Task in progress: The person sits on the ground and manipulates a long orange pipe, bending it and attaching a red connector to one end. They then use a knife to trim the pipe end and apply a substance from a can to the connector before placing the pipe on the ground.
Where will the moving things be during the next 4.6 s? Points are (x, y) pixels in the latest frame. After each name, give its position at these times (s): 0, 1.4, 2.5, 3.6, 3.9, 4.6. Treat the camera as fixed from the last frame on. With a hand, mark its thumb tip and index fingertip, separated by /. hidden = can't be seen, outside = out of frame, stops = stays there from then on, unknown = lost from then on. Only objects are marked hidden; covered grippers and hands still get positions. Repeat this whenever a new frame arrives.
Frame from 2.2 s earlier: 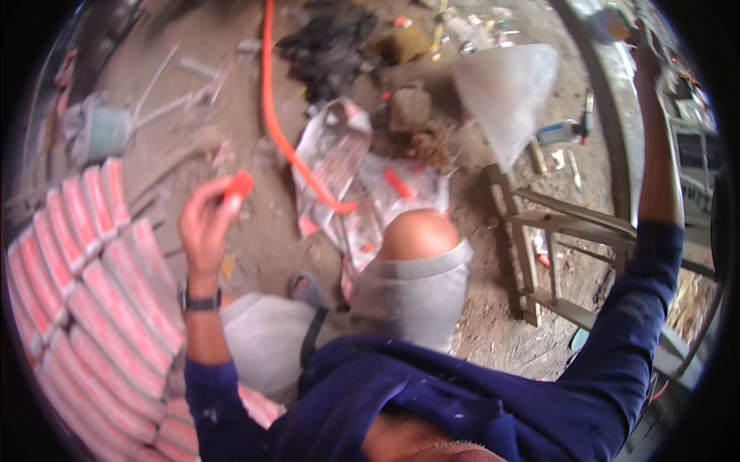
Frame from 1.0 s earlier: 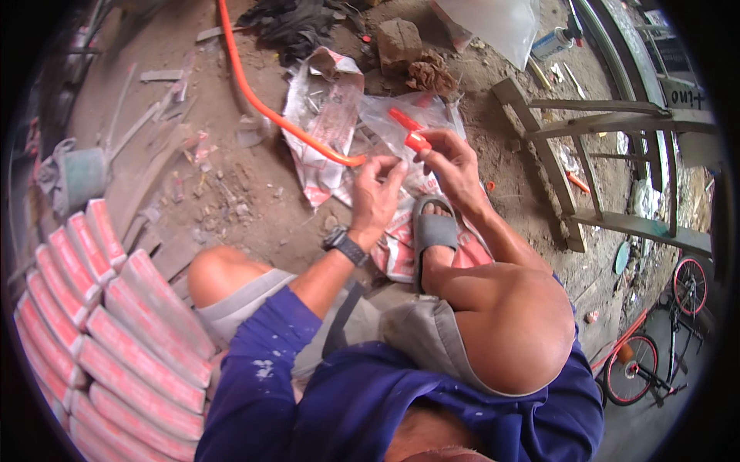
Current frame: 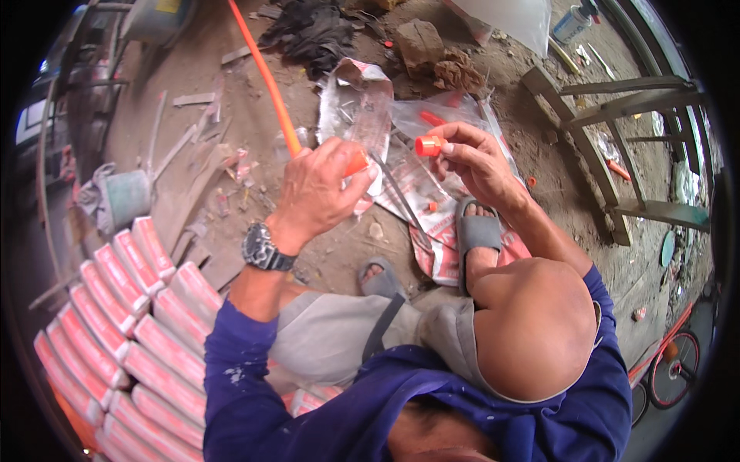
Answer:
long bent orange pipe: (273, 90) (266, 90) (273, 94) (271, 57) (261, 61) (233, 60)
red-orange pipe connector: (428, 147) (384, 141) (392, 142) (402, 122) (392, 121) (355, 110)
green-handled pliers: hidden hidden hidden hidden (515, 389) (546, 409)
left hand: (372, 171)/(359, 155) (344, 161)/(349, 138) (376, 167)/(366, 130) (394, 153)/(383, 133) (392, 153)/(366, 133) (374, 140)/(333, 121)
right hand: (444, 143)/(430, 137) (398, 145)/(381, 126) (438, 126)/(423, 118) (488, 350)/(490, 349) (523, 401)/(524, 404) (543, 422)/(560, 415)

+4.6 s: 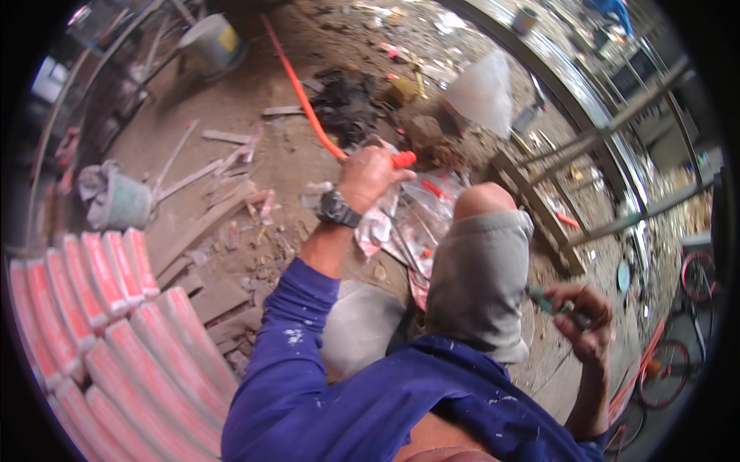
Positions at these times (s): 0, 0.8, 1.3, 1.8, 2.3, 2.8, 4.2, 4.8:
long bent orange pipe: (308, 107) (335, 94) (331, 78) (327, 78) (325, 94) (347, 100) (343, 100) (340, 103)
red-orange pipe connector: (404, 159) (410, 136) (390, 120) (390, 126) (416, 143) (427, 153) (420, 156) (419, 162)
green-handled pliers: (557, 307) (441, 259) (535, 125) (487, 112) (626, 126) hidden hidden hidden
left hand: (414, 178)/(385, 166) (405, 153)/(396, 146) (380, 137)/(367, 141) (375, 141)/(365, 144) (420, 160)/(399, 151) (427, 166)/(406, 164) (421, 170)/(400, 165) (416, 177)/(396, 170)
right hand: (560, 314)/(569, 311) (439, 271)/(435, 236) (514, 124)/(528, 98) (466, 149)/(463, 108) (621, 135)/(616, 107) (543, 324)/(529, 324) (498, 389)/(498, 385) (484, 403)/(486, 393)

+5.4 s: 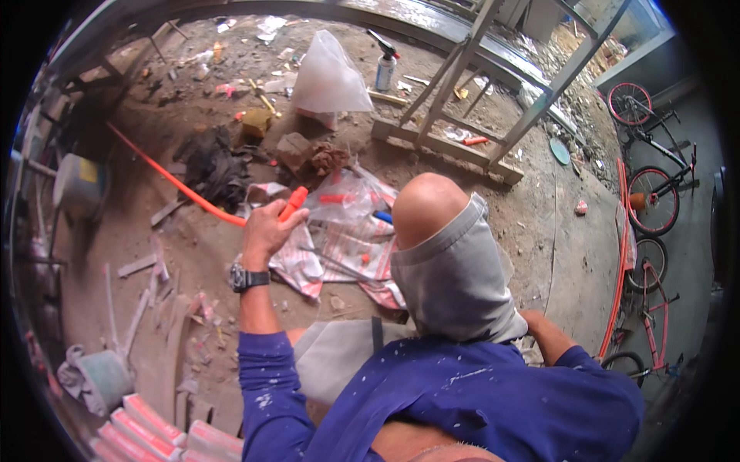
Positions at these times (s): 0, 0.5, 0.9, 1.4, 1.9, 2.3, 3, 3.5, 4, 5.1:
long bent orange pipe: (185, 191) (190, 196) (197, 199) (193, 179) (141, 135) (143, 118) (190, 187) (188, 180) (123, 130) (83, 127)
red-orange pipe connector: (298, 196) (299, 201) (303, 199) (313, 174) (274, 126) (285, 102) (296, 186) (293, 182) (237, 111) (166, 110)
small blue lighter: (384, 216) (384, 216) (384, 216) (384, 216) (384, 216) (384, 216) (381, 215) (401, 221) hidden hidden
left hand: (307, 213)/(287, 217) (307, 218)/(284, 224) (310, 217)/(287, 223) (318, 201)/(296, 210) (278, 172)/(250, 184) (287, 144)/(260, 159) (296, 240)/(277, 245) (294, 239)/(275, 242) (245, 160)/(226, 190) (169, 139)/(154, 179)
right hand: (507, 330)/(506, 327) (494, 333)/(486, 325) (492, 322)/(486, 316) (562, 357)/(552, 359) (613, 392)/(598, 396) (582, 423)/(566, 430) (391, 229)/(391, 219) (402, 226)/(400, 222) unknown

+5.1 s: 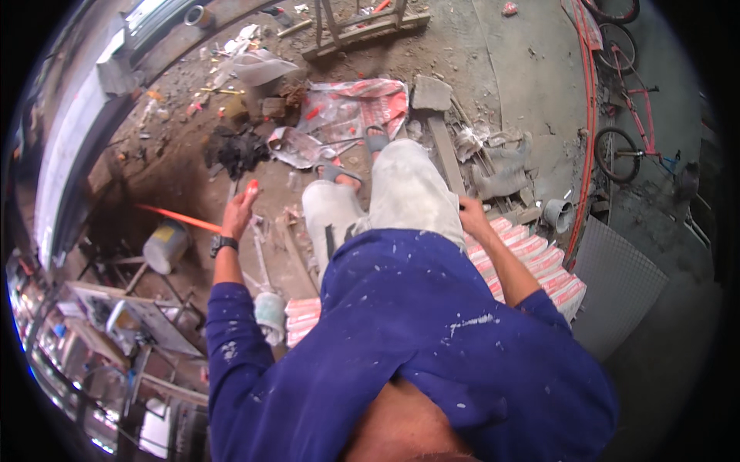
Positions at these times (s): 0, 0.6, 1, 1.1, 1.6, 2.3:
long bent orange pipe: (191, 221) (201, 218) (229, 196) (239, 184) (261, 161) (250, 164)
red-orange pipe connector: (252, 187) (280, 182) (311, 154) (317, 143) (328, 129) (323, 113)
left hand: (254, 188)/(255, 198) (283, 184)/(273, 191) (320, 158)/(313, 167) (327, 148)/(321, 158) (341, 136)/(333, 140) (327, 160)/(320, 159)
right hand: (448, 208)/(445, 201) (466, 207)/(466, 197) (463, 234)/(461, 237) (468, 247)/(464, 249) (481, 299)/(477, 300) (483, 292)/(481, 296)

